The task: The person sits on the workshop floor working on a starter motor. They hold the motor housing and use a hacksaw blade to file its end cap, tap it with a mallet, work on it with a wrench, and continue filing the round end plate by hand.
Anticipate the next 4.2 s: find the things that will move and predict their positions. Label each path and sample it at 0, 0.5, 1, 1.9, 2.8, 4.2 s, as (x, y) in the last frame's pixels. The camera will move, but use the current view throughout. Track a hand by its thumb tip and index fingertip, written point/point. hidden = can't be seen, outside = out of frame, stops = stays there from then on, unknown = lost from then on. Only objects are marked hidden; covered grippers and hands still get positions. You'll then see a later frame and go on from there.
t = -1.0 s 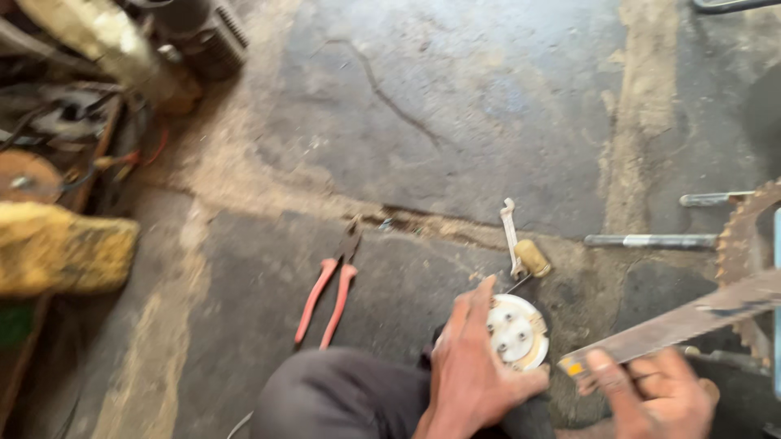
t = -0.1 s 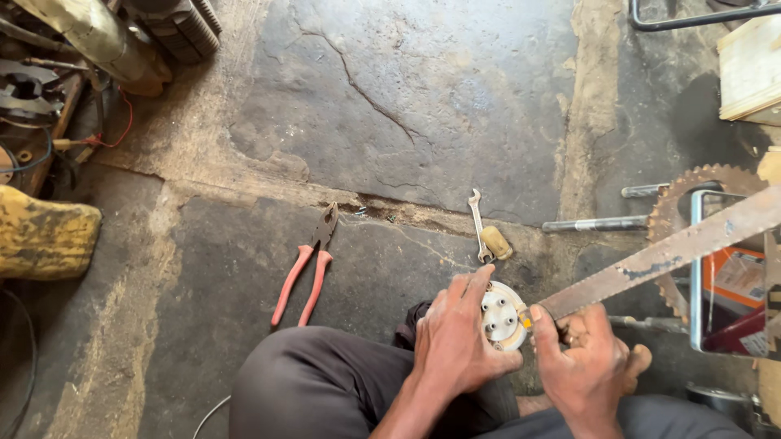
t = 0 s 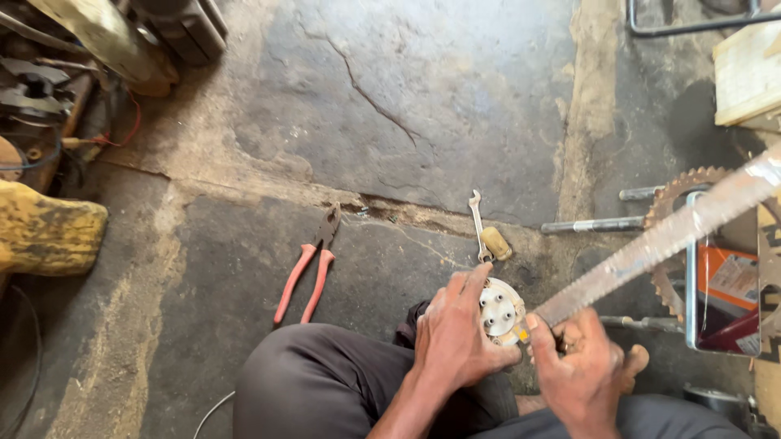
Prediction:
rusty hacksaw blade: (659, 244) (671, 266) (666, 264) (669, 267) (674, 298) (657, 243)
left hand: (514, 351)/(484, 263) (515, 354)/(491, 266) (512, 355)/(490, 268) (519, 355)/(494, 268) (519, 346)/(495, 265) (520, 361)/(500, 271)
right hand: (534, 318)/(556, 327) (540, 315)/(561, 333) (542, 319)/(564, 341) (543, 319)/(571, 345) (548, 320)/(574, 344) (553, 317)/(558, 317)

